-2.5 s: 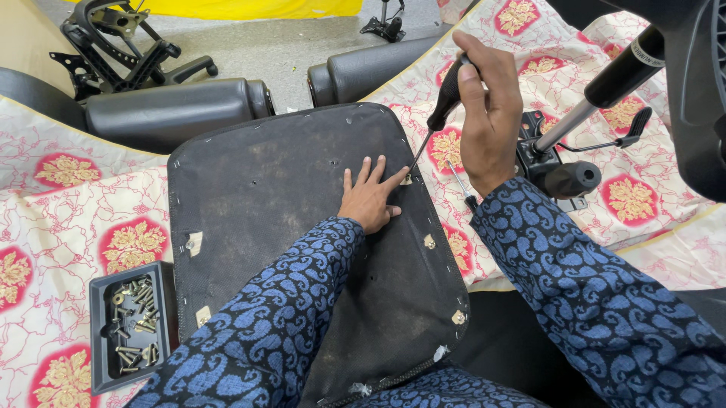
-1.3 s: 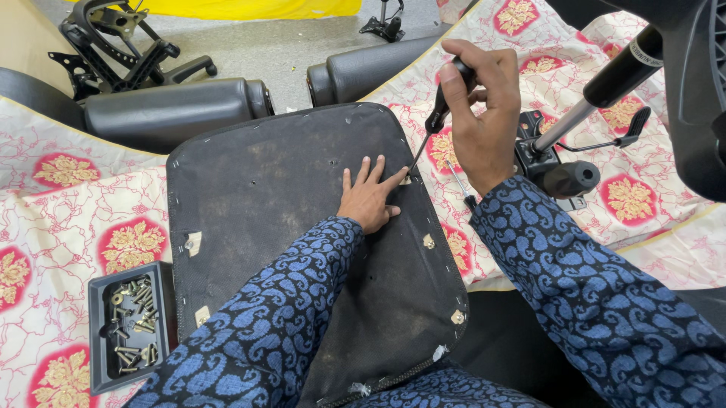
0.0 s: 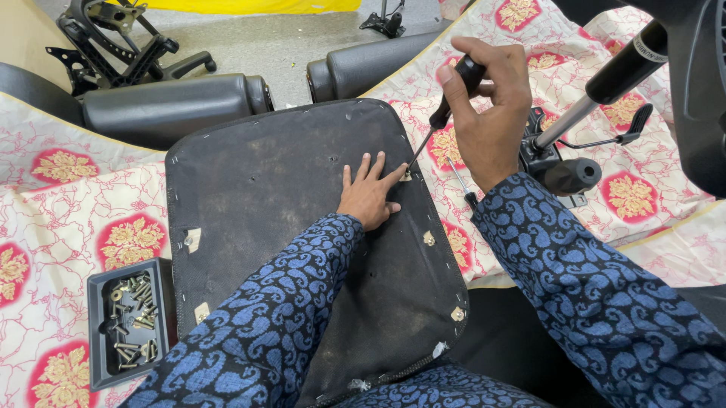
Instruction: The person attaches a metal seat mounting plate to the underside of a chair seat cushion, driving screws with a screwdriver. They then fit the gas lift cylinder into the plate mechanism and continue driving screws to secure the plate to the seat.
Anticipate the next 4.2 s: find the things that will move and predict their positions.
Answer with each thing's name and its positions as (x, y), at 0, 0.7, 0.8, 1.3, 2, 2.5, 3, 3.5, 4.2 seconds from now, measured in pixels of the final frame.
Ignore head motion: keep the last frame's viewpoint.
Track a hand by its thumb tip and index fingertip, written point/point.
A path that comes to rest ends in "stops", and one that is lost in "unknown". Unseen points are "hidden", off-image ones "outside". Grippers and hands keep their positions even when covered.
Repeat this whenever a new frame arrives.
right hand: (445, 73)/(455, 42) (444, 67)/(449, 44) (454, 62)/(452, 37) (448, 63)/(448, 49) (465, 63)/(456, 40) (456, 65)/(453, 46) (453, 67)/(457, 36) (462, 66)/(466, 28) (452, 62)/(454, 31)

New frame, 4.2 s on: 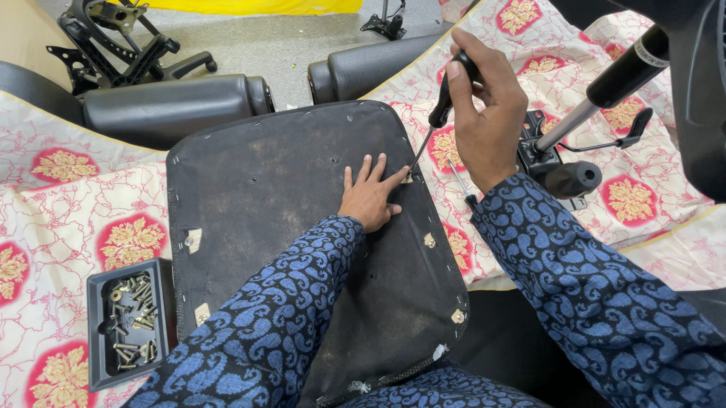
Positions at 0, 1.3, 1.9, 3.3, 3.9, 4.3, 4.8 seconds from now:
right hand: (454, 66)/(456, 34) (452, 67)/(452, 41) (461, 67)/(462, 29) (453, 70)/(459, 40) (457, 72)/(460, 36) (462, 69)/(462, 38) (446, 76)/(450, 52)

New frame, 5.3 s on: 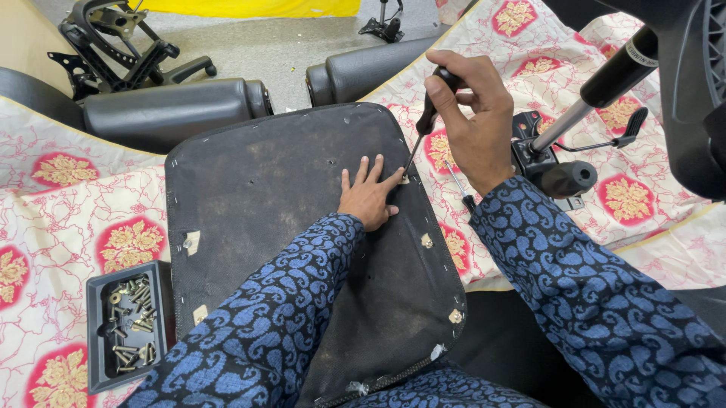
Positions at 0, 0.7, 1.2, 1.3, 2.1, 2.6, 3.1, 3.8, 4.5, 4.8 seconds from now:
right hand: (431, 82)/(432, 54) (444, 81)/(442, 55) (438, 82)/(442, 58) (445, 79)/(445, 59) (462, 77)/(455, 44) (461, 77)/(455, 50) (447, 80)/(450, 56) (451, 88)/(446, 51) (455, 76)/(457, 35) (440, 78)/(444, 60)

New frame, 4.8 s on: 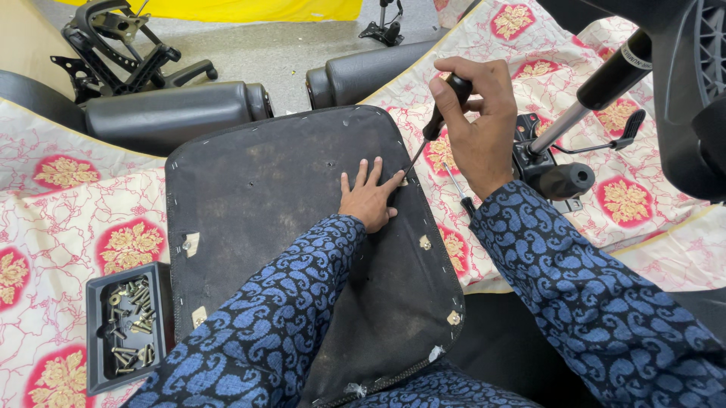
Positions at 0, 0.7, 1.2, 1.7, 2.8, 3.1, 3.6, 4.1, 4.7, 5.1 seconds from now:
right hand: (436, 83)/(440, 65) (445, 80)/(448, 62) (441, 81)/(443, 56) (459, 81)/(455, 43) (443, 87)/(447, 60) (464, 85)/(460, 48) (445, 84)/(446, 63) (445, 84)/(451, 57) (456, 83)/(457, 49) (464, 77)/(456, 47)

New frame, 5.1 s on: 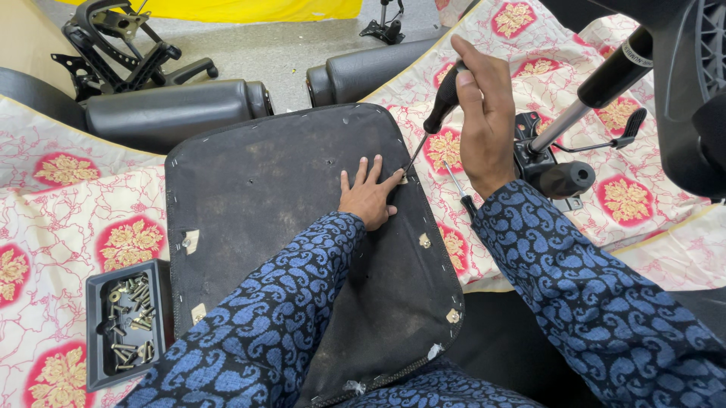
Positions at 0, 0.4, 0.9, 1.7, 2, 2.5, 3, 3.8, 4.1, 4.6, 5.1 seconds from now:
long black-handled screwdriver: (433, 122) (433, 126) (430, 123) (421, 133) (412, 131) (411, 129) (409, 128) (417, 127) (419, 126) (417, 126) (412, 127)
right hand: (463, 74)/(455, 44) (438, 79)/(441, 63) (441, 82)/(448, 47) (432, 95)/(437, 73) (428, 95)/(438, 56) (429, 93)/(439, 55) (428, 94)/(438, 52) (423, 86)/(432, 63) (444, 89)/(454, 48) (427, 83)/(438, 54) (409, 89)/(422, 61)

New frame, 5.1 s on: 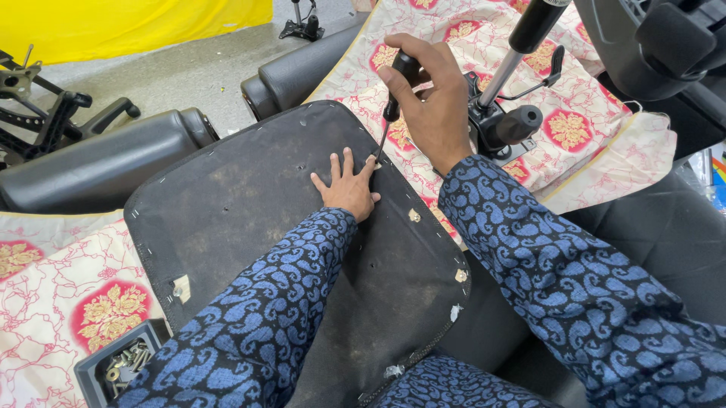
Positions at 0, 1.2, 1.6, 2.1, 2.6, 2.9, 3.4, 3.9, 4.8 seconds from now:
long black-handled screwdriver: (392, 110) (398, 111) (397, 111) (392, 112) (449, 117) (465, 142) (456, 165) (453, 174) (453, 174)
left hand: (376, 199)/(371, 158) (376, 199)/(372, 158) (377, 198)/(372, 158) (377, 197)/(373, 157) (380, 197)/(371, 157) (379, 197)/(366, 155) (378, 198)/(366, 155) (351, 237)/(337, 200) (320, 267)/(300, 232)
right hand: (383, 72)/(390, 41) (391, 75)/(400, 45) (388, 76)/(400, 45) (383, 82)/(397, 43) (484, 87)/(501, 79) (502, 153)/(492, 157) (478, 179)/(478, 181) (446, 177)/(444, 169) (445, 222)/(440, 217)

